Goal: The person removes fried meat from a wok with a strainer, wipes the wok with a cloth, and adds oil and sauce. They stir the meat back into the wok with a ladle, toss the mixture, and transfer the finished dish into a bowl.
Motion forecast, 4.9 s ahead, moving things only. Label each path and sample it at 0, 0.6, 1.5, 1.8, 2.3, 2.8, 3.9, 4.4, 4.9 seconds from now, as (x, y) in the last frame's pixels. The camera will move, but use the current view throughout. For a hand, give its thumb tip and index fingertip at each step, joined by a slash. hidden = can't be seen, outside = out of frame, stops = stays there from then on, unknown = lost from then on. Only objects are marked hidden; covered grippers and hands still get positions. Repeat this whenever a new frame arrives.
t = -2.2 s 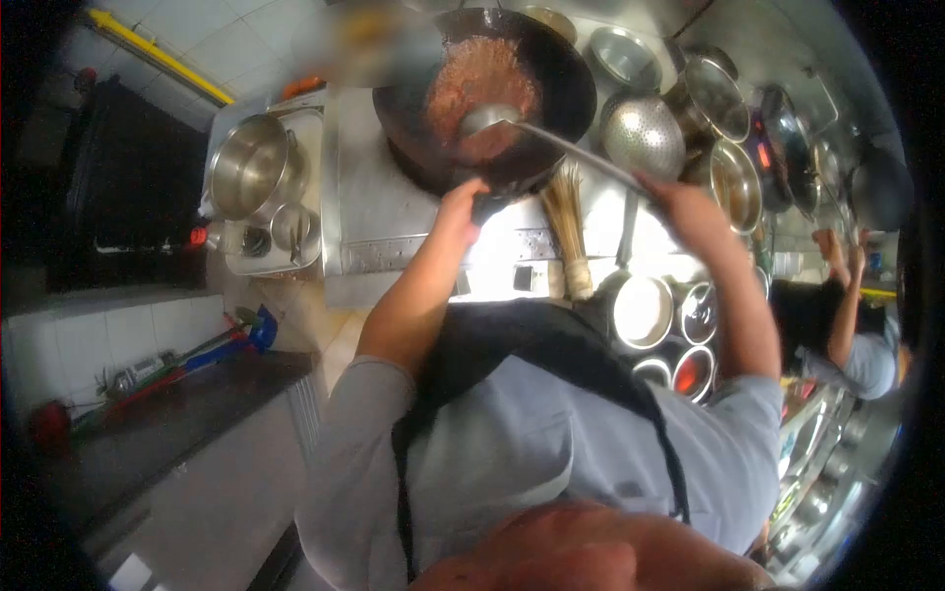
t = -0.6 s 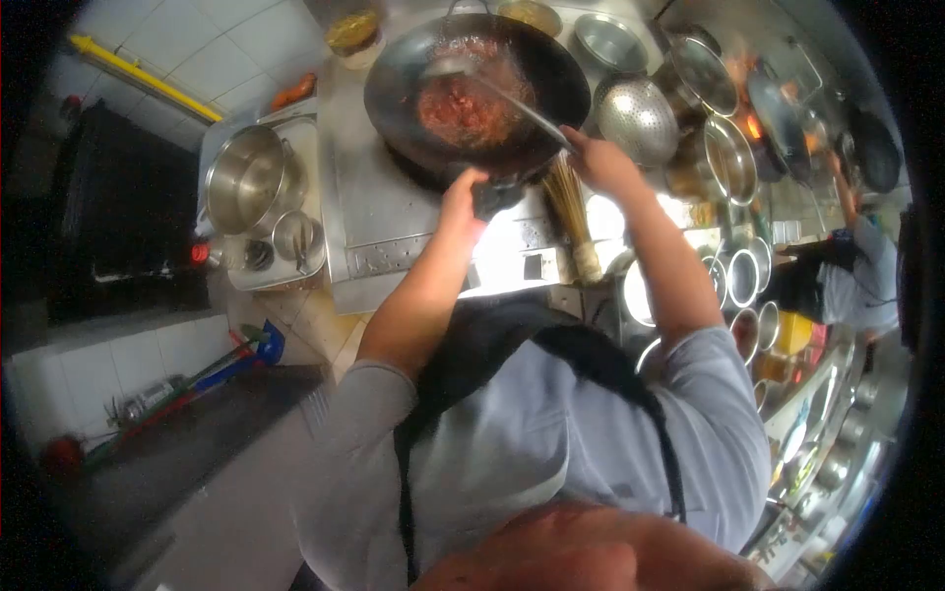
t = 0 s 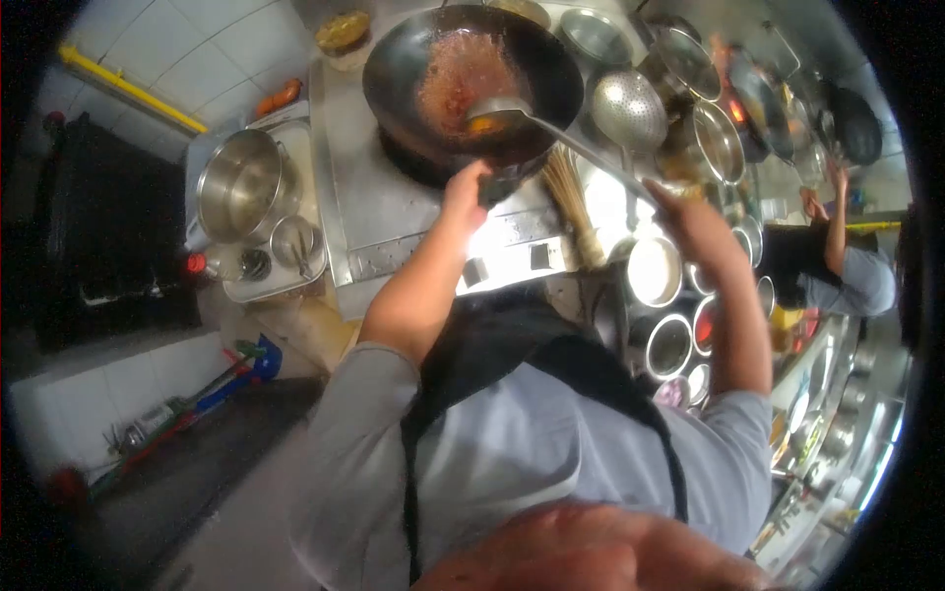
black wok: (472, 89) (480, 122) (501, 112) (519, 98) (487, 124) (581, 304) (593, 330) (512, 247) (434, 112)
steel ladle with wooden handle: (579, 148) (599, 133) (615, 129) (574, 166) (523, 235) (496, 559) (534, 555) (595, 325) (583, 211)
dark gray cloth: (496, 186) (502, 251) (522, 214) (508, 213) (371, 255) (351, 314) (405, 348) (429, 353) (409, 239)
reddish fried meat pieces: (467, 86) (476, 74) (497, 112) (509, 93) (530, 145) (615, 433) (596, 354) (523, 270) (434, 136)
left hand: (486, 167)/(491, 170) (501, 230)/(505, 228) (522, 193)/(525, 194) (535, 224)/(534, 231) (379, 224)/(386, 225) (385, 297)/(391, 303) (438, 337)/(439, 337) (452, 350)/(452, 332) (447, 263)/(446, 253)
right hand: (663, 220)/(653, 182) (661, 200)/(655, 167) (637, 197)/(640, 159) (590, 217)/(583, 190) (513, 289)/(506, 275) (414, 590)/(459, 548) (478, 548)/(502, 548) (567, 413)/(599, 375) (603, 286)/(606, 242)

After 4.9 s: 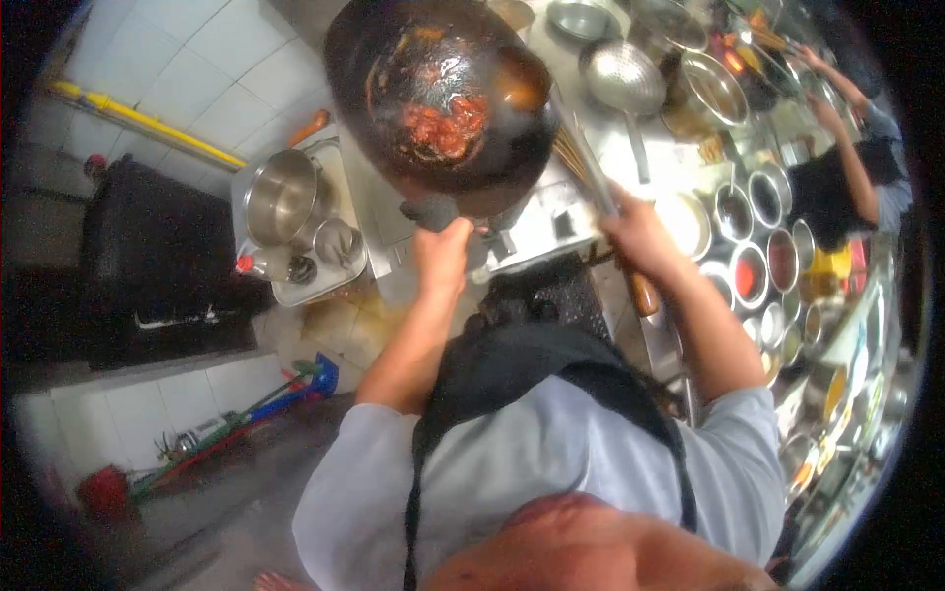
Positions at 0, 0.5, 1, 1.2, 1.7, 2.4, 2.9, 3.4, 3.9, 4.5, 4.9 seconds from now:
black wok: (440, 106) (477, 145) (454, 120) (447, 112) (444, 131) (443, 127) (429, 141) (430, 131) (423, 149) (420, 148) (428, 145)
steel ladle with wooden handle: (585, 165) (551, 212) (592, 160) (561, 170) (496, 166) (565, 156) (483, 151) (498, 137) (513, 112) (425, 175) (424, 152)
dark gray cloth: (437, 216) (476, 244) (445, 201) (437, 196) (444, 239) (434, 213) (430, 237) (416, 225) (410, 248) (401, 235) (429, 256)
reddish fried meat pieces: (444, 126) (434, 165) (486, 141) (460, 157) (395, 141) (481, 154) (390, 132) (433, 123) (445, 90) (366, 168) (361, 116)
left hand: (473, 233)/(472, 225) (488, 238)/(494, 234) (476, 204)/(475, 202) (468, 198)/(468, 204) (463, 239)/(463, 241) (459, 223)/(455, 219) (445, 228)/(449, 225) (443, 221)/(430, 217) (437, 250)/(436, 240) (422, 231)/(422, 233) (436, 244)/(441, 240)
right hand: (617, 231)/(615, 193) (620, 243)/(605, 241) (630, 199)/(618, 177) (629, 206)/(609, 203) (578, 206)/(542, 199) (626, 189)/(602, 175) (572, 185)/(533, 178) (548, 167)/(533, 157) (579, 151)/(555, 133) (501, 190)/(473, 193) (497, 180)/(457, 175)

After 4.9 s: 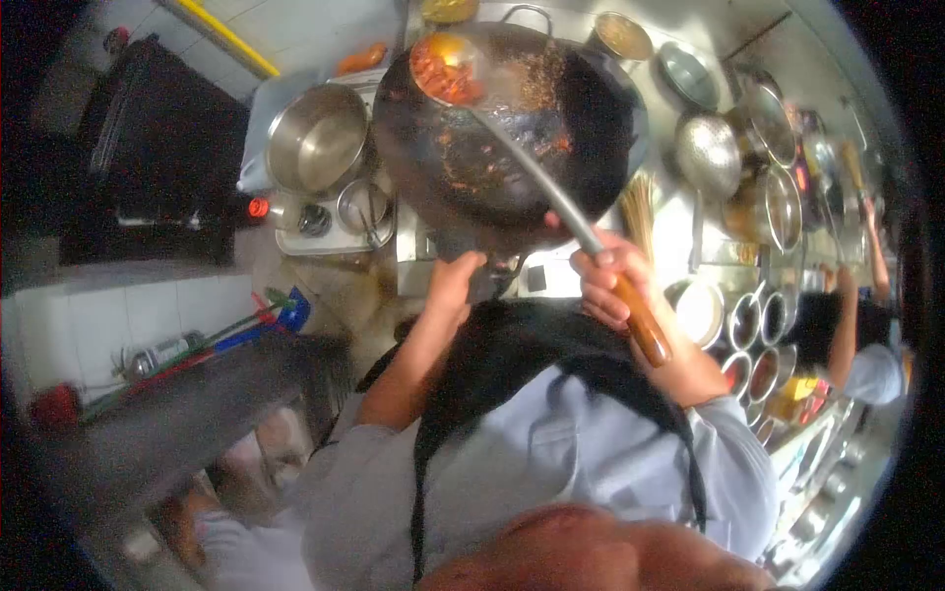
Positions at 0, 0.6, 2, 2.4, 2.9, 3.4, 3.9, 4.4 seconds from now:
black wok: (502, 136) (506, 119) (559, 85) (601, 111) stops
steel ladle with wooden handle: (537, 177) (642, 219) (738, 451) (613, 585) (574, 585) (585, 590) (736, 424) (710, 105)
dark gray cloth: (470, 263) (472, 231) (555, 246) (655, 312) (672, 460) (679, 441) (647, 352) (530, 290)
reddish fried meat pieces: (444, 77) (587, 122) (819, 334) (643, 584) (603, 571) (604, 567) (604, 567) hidden
left hand: (483, 254)/(488, 250) (501, 244)/(502, 241) (584, 237)/(578, 225) (644, 356)/(645, 332) (660, 471)/(670, 455) (664, 454)/(674, 439) (649, 373)/(649, 334) (544, 296)/(520, 270)
right hand: (610, 254)/(560, 218) (655, 277)/(648, 235) (701, 481)/(721, 450) (599, 575)/(603, 580) (552, 568)/(554, 579) (560, 569)/(564, 581) (683, 487)/(683, 467) (711, 144)/(714, 118)

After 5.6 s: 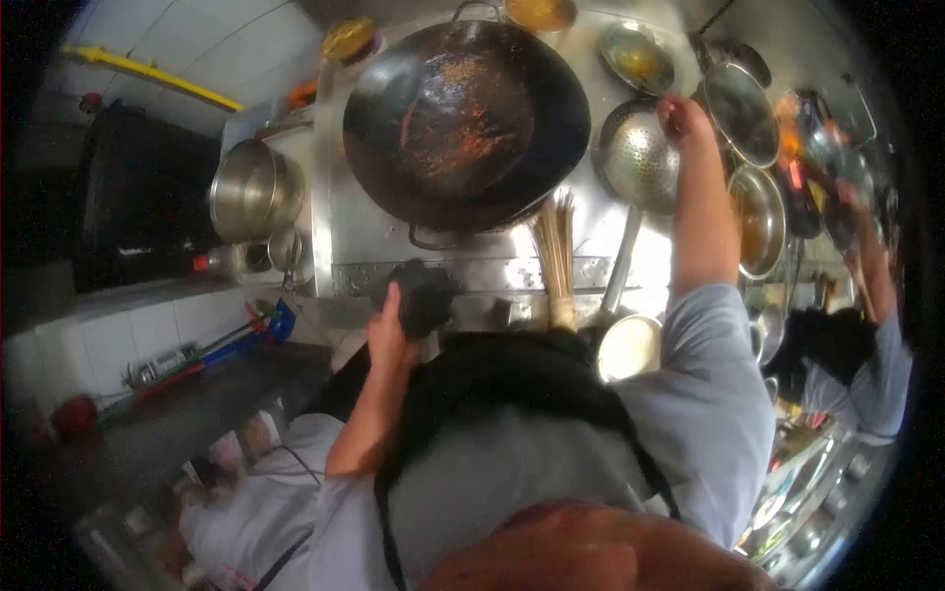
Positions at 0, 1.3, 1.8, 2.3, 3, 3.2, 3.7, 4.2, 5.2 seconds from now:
steel ladle with wooden handle: (664, 100) (671, 92) (684, 136) (635, 237) (665, 101) (669, 103) (658, 191) (455, 244) (357, 194)
dark gray cloth: (419, 297) (401, 318) (428, 277) (428, 286) (404, 308) (408, 306) (388, 310) stops
bamboo wok brush: (557, 263) (557, 263) (557, 263) (557, 263) (557, 263) (557, 263) (557, 263) (557, 263) (488, 125)
left hand: (394, 282)/(409, 279) (400, 325)/(398, 306) (417, 252)/(431, 245) (433, 282)/(433, 260) (404, 326)/(380, 304) (409, 328)/(384, 303) (473, 282)/(469, 243) (426, 320)/(441, 322) (297, 247)/(306, 211)
right hand: (666, 92)/(664, 94) (668, 133)/(673, 125) (702, 147)/(700, 153) (653, 326)/(657, 288) (657, 97)/(656, 101) (683, 95)/(678, 99) (695, 239)/(684, 241) (442, 277)/(458, 265) (535, 145)/(524, 113)

